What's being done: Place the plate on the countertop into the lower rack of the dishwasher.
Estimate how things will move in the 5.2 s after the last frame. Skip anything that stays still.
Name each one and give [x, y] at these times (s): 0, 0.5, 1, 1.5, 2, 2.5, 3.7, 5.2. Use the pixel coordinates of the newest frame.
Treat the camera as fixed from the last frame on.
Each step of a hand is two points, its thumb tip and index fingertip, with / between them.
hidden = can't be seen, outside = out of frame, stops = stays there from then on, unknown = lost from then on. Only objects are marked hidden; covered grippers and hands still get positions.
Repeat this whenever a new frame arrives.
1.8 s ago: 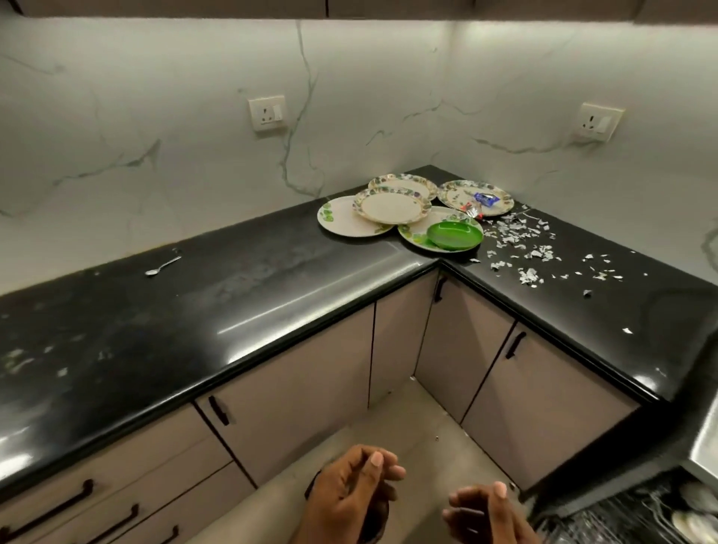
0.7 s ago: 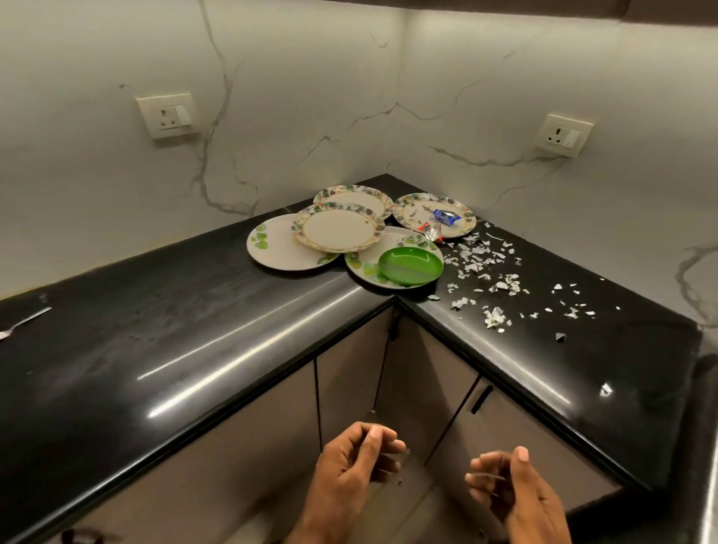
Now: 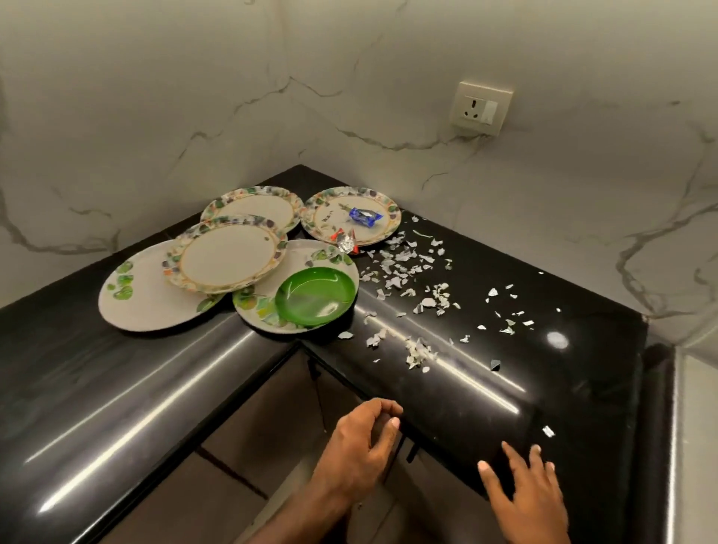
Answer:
small green plate: [315, 296] [315, 296] [315, 296] [315, 296] [315, 296] [315, 296] [389, 296] [419, 321]
left hand: [397, 420]/[403, 408] [427, 361]/[436, 342] [428, 351]/[431, 347] [424, 347]/[429, 335] [423, 347]/[424, 343] [362, 302]/[374, 310] [386, 326]/[403, 339] [298, 284]/[306, 291]
right hand: [478, 464]/[503, 443] [483, 375]/[519, 365] [485, 378]/[517, 369] [484, 379]/[517, 372] [484, 381]/[518, 374] [485, 389]/[518, 379] [485, 388]/[518, 378] [447, 370]/[457, 361]

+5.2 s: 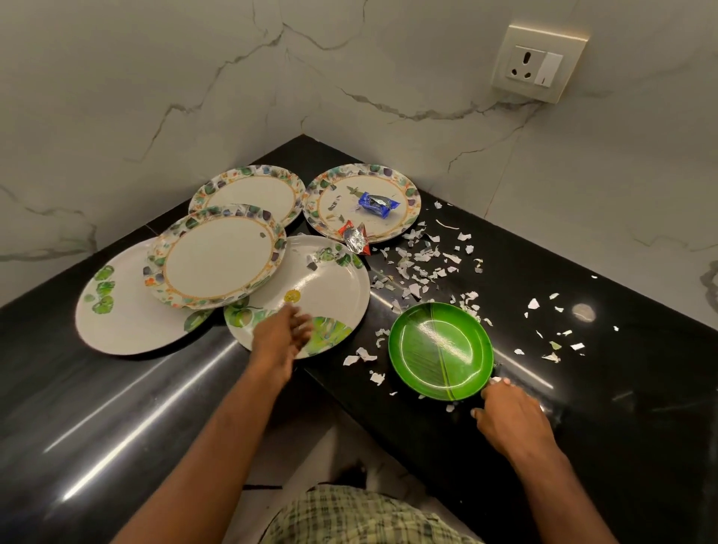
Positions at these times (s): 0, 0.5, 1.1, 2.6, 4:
floral-rimmed plate: [215, 256] [214, 256] [213, 256] outside outside
left hand: [292, 306]/[302, 312] [240, 293]/[239, 299] [245, 282]/[250, 281] [506, 466]/[505, 481] outside
right hand: [473, 412]/[485, 399] [467, 411]/[484, 394] [468, 411]/[484, 397] outside outside

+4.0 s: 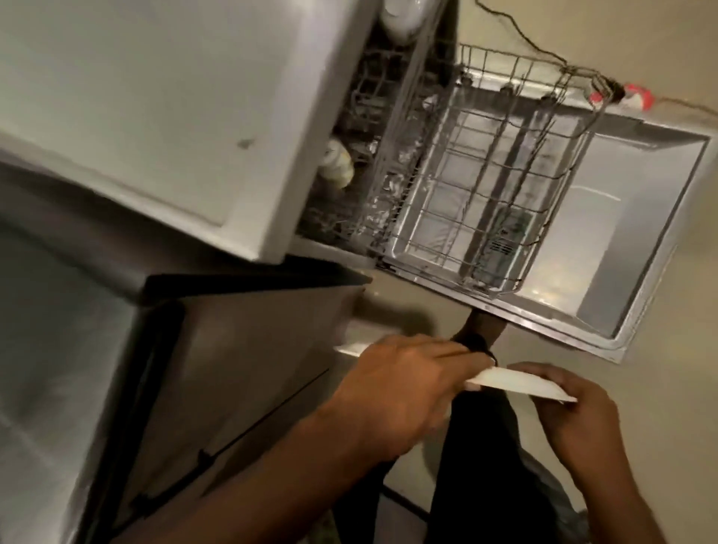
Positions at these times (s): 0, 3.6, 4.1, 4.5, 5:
floral-rimmed plate: [471, 372] hidden hidden [502, 71] [502, 71]

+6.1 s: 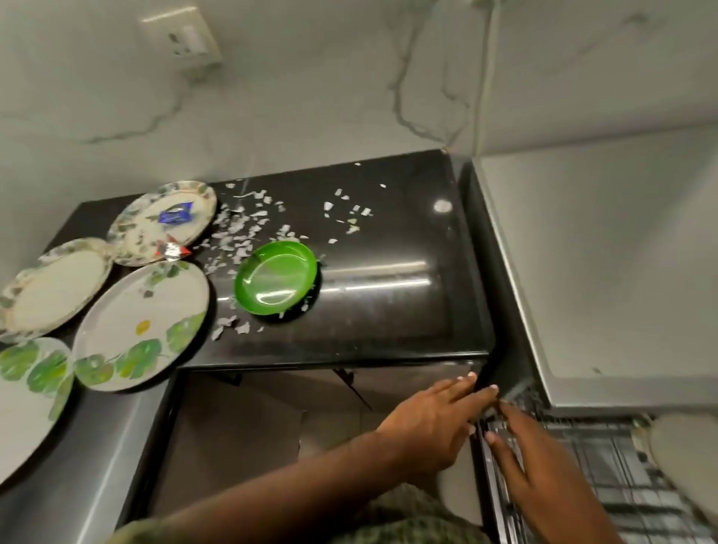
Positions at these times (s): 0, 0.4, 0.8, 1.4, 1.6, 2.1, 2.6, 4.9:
white plate with green leaf print: [141, 325] [141, 325] [141, 325] [141, 325] [141, 325] [137, 327] [123, 321] hidden
left hand: [468, 419]/[491, 377] [321, 356]/[324, 316] [288, 357]/[294, 339] [247, 329]/[255, 326] [210, 336]/[220, 335] [169, 339]/[194, 335] [138, 333]/[152, 332] unknown
right hand: [487, 427]/[490, 396] [358, 375]/[359, 340] [308, 334]/[339, 317] [307, 297]/[310, 293] [305, 295]/[307, 292] [305, 291]/[310, 290] [312, 296]/[321, 302] unknown

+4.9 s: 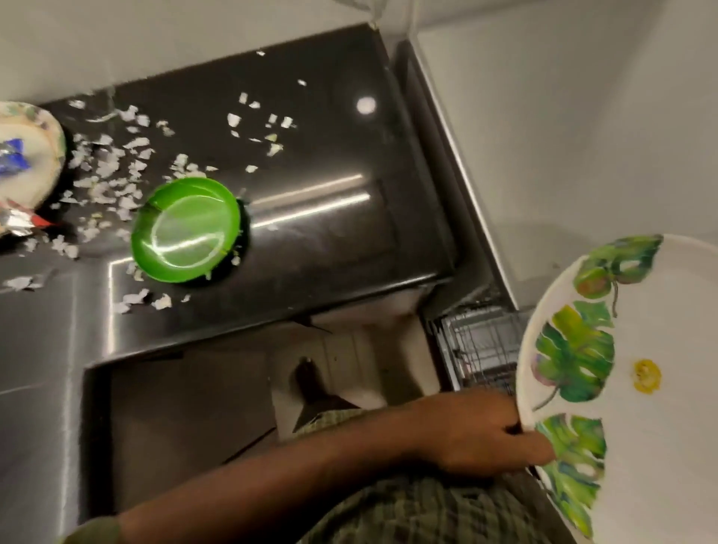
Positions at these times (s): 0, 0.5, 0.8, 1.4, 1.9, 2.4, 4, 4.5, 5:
white plate with green leaf print: hidden hidden [520, 383] [499, 367] [509, 374] [510, 362] hidden hidden hidden

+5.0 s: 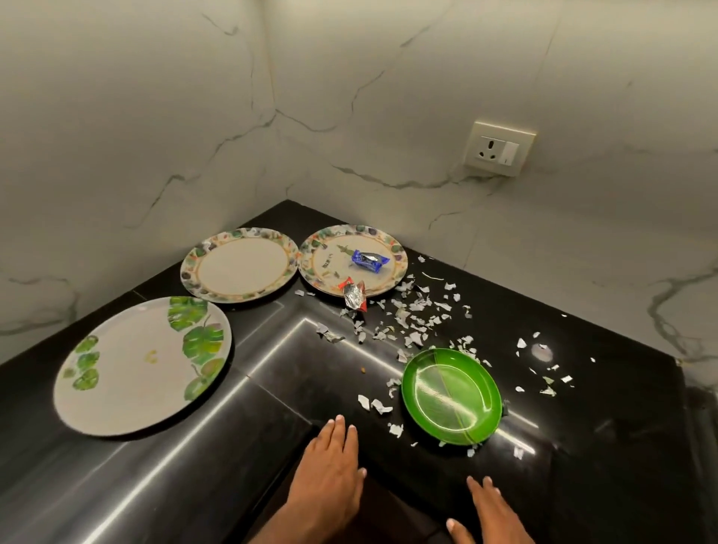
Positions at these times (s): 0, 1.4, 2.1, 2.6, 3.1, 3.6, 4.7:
red and silver wrapper: [355, 295] [355, 295] [355, 295] [351, 285] [369, 302] [389, 322] [389, 322]
floral-rimmed plate with blue wrapper: [352, 260] [352, 260] [352, 260] [352, 260] [352, 260] [349, 262] [354, 278]

